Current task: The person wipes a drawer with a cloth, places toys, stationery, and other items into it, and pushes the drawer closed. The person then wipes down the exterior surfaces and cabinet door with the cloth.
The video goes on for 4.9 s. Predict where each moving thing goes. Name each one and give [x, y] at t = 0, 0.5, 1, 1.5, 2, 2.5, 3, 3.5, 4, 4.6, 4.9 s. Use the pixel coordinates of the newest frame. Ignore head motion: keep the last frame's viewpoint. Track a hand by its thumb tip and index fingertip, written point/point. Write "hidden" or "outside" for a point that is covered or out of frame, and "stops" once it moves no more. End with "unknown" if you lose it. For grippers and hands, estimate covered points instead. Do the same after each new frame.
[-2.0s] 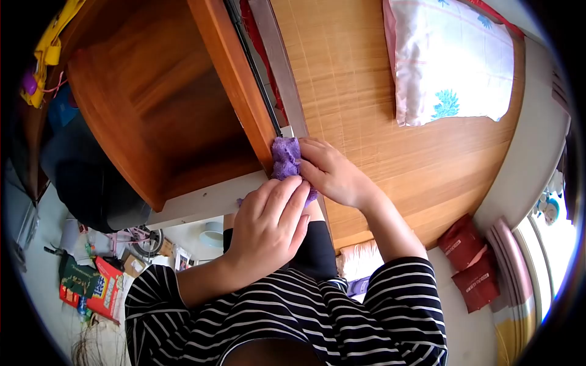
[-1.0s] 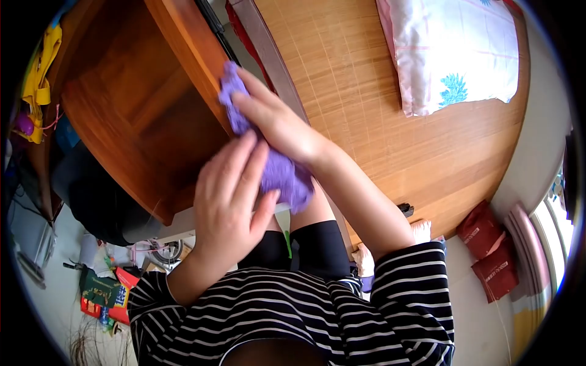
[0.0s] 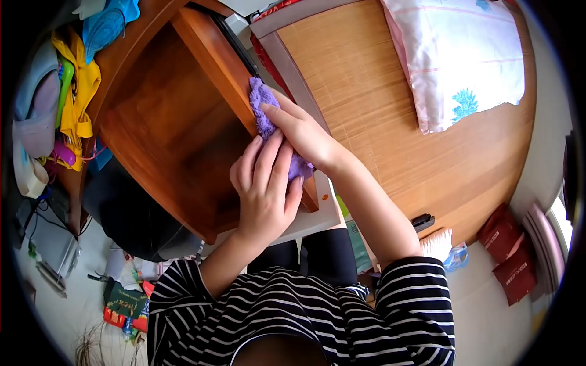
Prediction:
purple cleaning cloth: [269, 119] [229, 56] [228, 81] [256, 94] [255, 101] [315, 180] [320, 208] [285, 254] [183, 308] [84, 240] [70, 205]
left hand: [295, 178]/[286, 143] [257, 96]/[243, 63] [255, 135]/[254, 120] [280, 144]/[269, 116] [240, 98]/[244, 87] [311, 198]/[314, 185] [302, 231]/[310, 221] [256, 310]/[213, 287] [204, 330]/[168, 322] [80, 259]/[77, 245] [64, 224]/[64, 210]
right hand: [264, 102]/[255, 88] [222, 29]/[212, 42] [226, 82]/[225, 45] [258, 85]/[241, 92] [251, 69]/[233, 75] [317, 173]/[318, 181] [320, 203]/[327, 204] [304, 283]/[275, 245] [187, 365]/[165, 328] [82, 270]/[70, 248] [73, 231]/[56, 214]

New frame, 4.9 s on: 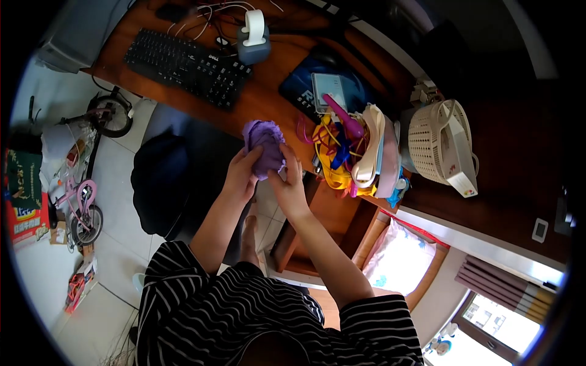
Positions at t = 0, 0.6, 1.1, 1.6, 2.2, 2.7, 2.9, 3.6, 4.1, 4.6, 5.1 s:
purple cleaning cloth: [264, 146] [268, 133] stops
bundle of cream and mauve visors: [377, 148] [377, 148] [378, 150] [371, 136] [400, 167] [384, 230] [365, 240] [325, 206] [322, 209] [331, 217] [331, 217]
left hand: [259, 149]/[264, 141] [281, 168]/[285, 149] [388, 172]/[398, 147] [379, 164]/[386, 150] [397, 214]/[407, 190] [370, 236]/[370, 216] [361, 244]/[354, 232] [329, 220]/[318, 200] [325, 219]/[322, 209] [388, 215]/[381, 202] [386, 203]/[381, 195]
right hand: [271, 174]/[283, 146] [302, 169]/[309, 143] [396, 183]/[410, 171] [385, 159]/[386, 154] [409, 186]/[411, 171] [396, 240]/[399, 228] [376, 250]/[377, 238] [326, 204]/[330, 197] [326, 210]/[323, 204] [400, 215]/[402, 209] [391, 203]/[392, 203]

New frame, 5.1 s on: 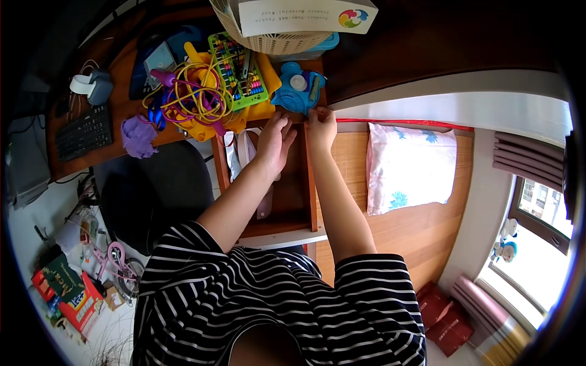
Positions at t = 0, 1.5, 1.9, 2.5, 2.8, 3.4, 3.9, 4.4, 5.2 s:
blue plastic toy with white knob: [299, 89] [269, 145] [268, 145] stops
tangle of yellow and magenta jump ropes with lanyard: [190, 94] [190, 94] [190, 94] [190, 94] [185, 91] [189, 87] [182, 85] [193, 86] [189, 84]
left hand: [283, 118]/[281, 111] [256, 157]/[257, 156] [257, 160]/[259, 154] [199, 147]/[199, 135] [174, 127]/[180, 121] [196, 101]/[194, 95] [209, 116]/[203, 97] [168, 107]/[168, 107] [181, 91]/[176, 87]
right hand: [310, 112]/[315, 110] [288, 158]/[289, 151] [281, 159]/[285, 150] [225, 138]/[230, 116] [199, 104]/[230, 70] [197, 87]/[213, 76] [203, 88]/[214, 73] [213, 80]/[220, 67] [195, 99]/[197, 87]

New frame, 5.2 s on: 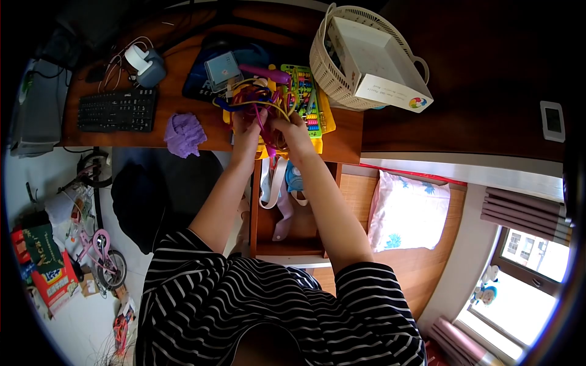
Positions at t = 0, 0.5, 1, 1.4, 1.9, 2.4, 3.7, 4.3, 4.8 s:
tangle of yellow and magenta jump ropes with lanyard: [263, 104] [258, 107] [271, 143] [322, 191] [361, 232] [312, 221] [304, 187] [301, 184] [307, 190]
left hand: [263, 110]/[250, 102] [263, 135]/[238, 117] [279, 172]/[258, 145] [332, 232]/[310, 191] [356, 266]/[349, 240] [311, 240]/[308, 222] [299, 198]/[293, 189] [289, 214]/[292, 196] [302, 192]/[304, 179]
right hand: [273, 121]/[273, 110] [268, 137]/[269, 119] [282, 180]/[291, 148] [328, 232]/[346, 196] [361, 264]/[377, 238] [316, 249]/[324, 232] [301, 200]/[307, 196] [299, 215]/[312, 197] [313, 189]/[322, 174]

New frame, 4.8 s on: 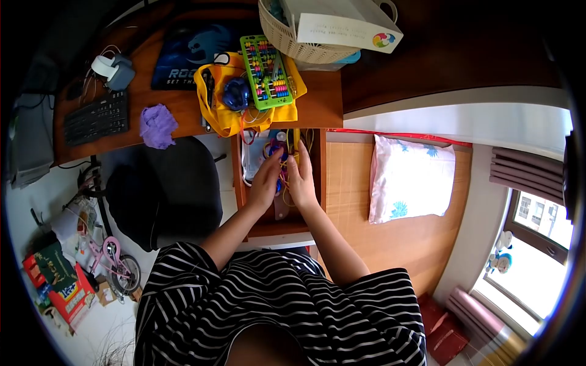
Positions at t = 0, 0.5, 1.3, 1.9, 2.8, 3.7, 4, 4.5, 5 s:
green abacus with colorful beads: [266, 71] [265, 71] [266, 72] [272, 78] [270, 169] [260, 170] [261, 165] [261, 169] [261, 169]
left hand: [278, 164]/[281, 150] [251, 94]/[238, 75] [254, 89]/[244, 67] [256, 96]/[249, 73] [268, 199]/[261, 181] [264, 199]/[269, 176] [264, 192]/[268, 170] [253, 168]/[254, 148] [232, 105]/[220, 90]
right hand: [289, 159]/[299, 142] [285, 94]/[292, 79] [278, 77]/[277, 76] [284, 94]/[282, 88] [277, 198]/[281, 184] [275, 193]/[279, 187] [282, 188]/[285, 174] [266, 162]/[267, 148] [262, 103]/[265, 92]

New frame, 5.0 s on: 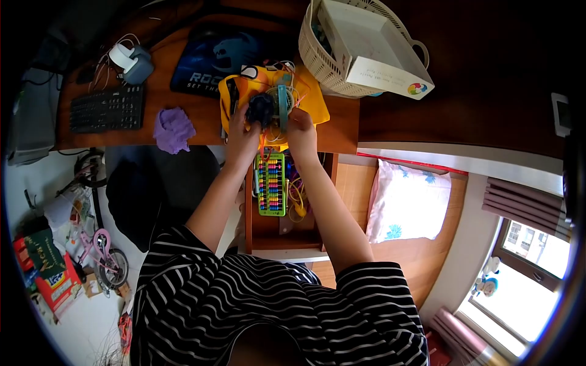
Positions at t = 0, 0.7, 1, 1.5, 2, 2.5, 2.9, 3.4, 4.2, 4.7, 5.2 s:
dark blue round toy bunched with teal stick and cords: [264, 108] [278, 103] [282, 106] [283, 128] [290, 148] [278, 136] [276, 120] [298, 159] [308, 200] [316, 231] [290, 215]
left hand: [256, 122]/[245, 104] [271, 112]/[265, 98] [278, 113]/[276, 108] [278, 143]/[266, 126] [258, 147]/[262, 137] [251, 71]/[261, 74] [238, 51]/[249, 51] [257, 106]/[268, 104] [276, 164]/[289, 161] [304, 227]/[309, 229] [269, 206]/[273, 206]
right hand: [287, 124]/[291, 113] [283, 103]/[290, 103] [281, 105]/[282, 104] [289, 138]/[289, 126] [297, 160]/[294, 148] [284, 144]/[282, 134] [281, 123]/[281, 114] [305, 170]/[301, 151] [316, 214]/[312, 191] [321, 240]/[320, 225] [294, 222]/[295, 210]

